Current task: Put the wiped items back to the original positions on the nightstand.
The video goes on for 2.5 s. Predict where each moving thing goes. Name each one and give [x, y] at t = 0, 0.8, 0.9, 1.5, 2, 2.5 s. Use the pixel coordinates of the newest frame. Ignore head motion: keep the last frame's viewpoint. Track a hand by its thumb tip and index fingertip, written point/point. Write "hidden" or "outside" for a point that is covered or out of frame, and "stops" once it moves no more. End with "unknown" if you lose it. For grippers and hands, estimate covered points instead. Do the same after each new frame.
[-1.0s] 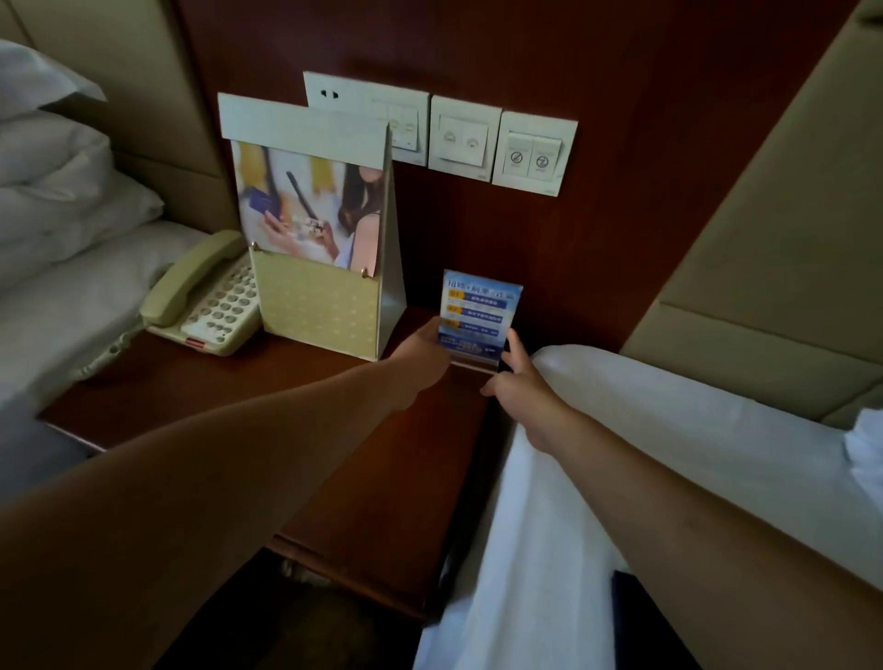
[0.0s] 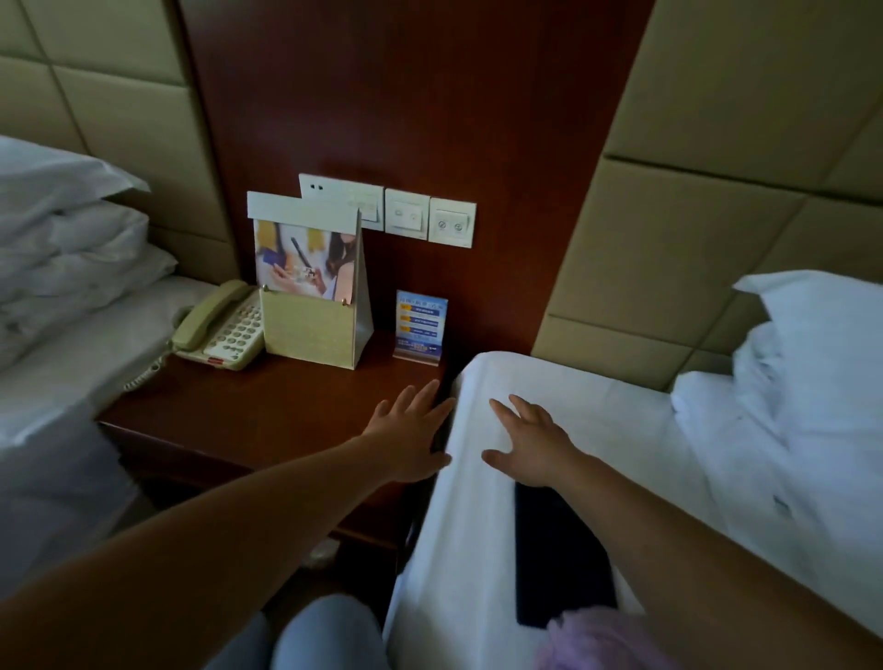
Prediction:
black notepad holder: [559, 550] [540, 525] [536, 525] [477, 479] [398, 440] [389, 441]
left hand: [453, 455]/[454, 393] [538, 577]/[514, 539] [536, 561]/[514, 517] [452, 506]/[449, 497] [367, 460]/[363, 461] [363, 452]/[347, 415]
right hand: [482, 448]/[496, 394] [578, 575]/[581, 547] [577, 570]/[585, 540] [518, 514]/[514, 507] [399, 463]/[416, 454] [385, 464]/[416, 430]

